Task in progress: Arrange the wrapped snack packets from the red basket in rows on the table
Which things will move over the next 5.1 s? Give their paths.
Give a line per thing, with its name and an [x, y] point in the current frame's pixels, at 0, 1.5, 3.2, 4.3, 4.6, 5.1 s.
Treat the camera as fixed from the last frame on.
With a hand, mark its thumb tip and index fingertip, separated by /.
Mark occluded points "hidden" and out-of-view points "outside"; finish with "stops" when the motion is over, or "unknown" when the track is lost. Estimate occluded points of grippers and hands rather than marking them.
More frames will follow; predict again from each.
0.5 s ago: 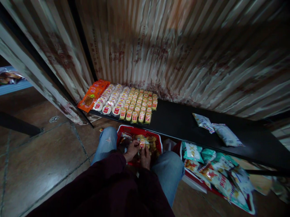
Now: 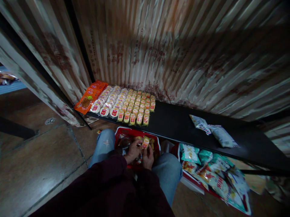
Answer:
small yellow wrapped snack packet: [145, 143] [158, 124] [155, 111] [153, 110] stops
left hand: [141, 147]/[143, 143] [152, 131]/[156, 126] [158, 120]/[158, 114] [159, 120]/[159, 116] [160, 120]/[160, 115] [160, 118]/[157, 110]
right hand: [146, 148]/[148, 144] [158, 128]/[159, 126] [156, 116]/[156, 114] unknown

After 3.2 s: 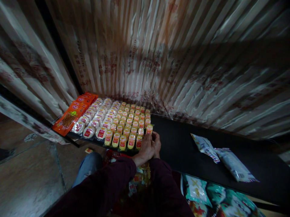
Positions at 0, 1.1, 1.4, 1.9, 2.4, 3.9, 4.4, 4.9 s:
left hand: [152, 143]/[153, 135] [154, 143]/[155, 136] [155, 143]/[155, 135] [155, 141]/[152, 129] [156, 143]/[153, 131] [120, 188]/[122, 180] [121, 186]/[120, 178] [122, 184]/[120, 178]

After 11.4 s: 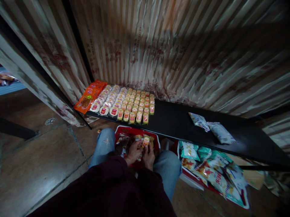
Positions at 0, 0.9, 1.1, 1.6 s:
small yellow wrapped snack packet: [146, 141] [154, 131] [156, 127] [156, 122]
left hand: [142, 149]/[144, 143] [149, 138]/[154, 133] [151, 134]/[155, 129] [151, 130]/[154, 125]
right hand: [147, 146]/[147, 142] [155, 136]/[155, 133] [156, 132]/[156, 129] [157, 126]/[157, 124]

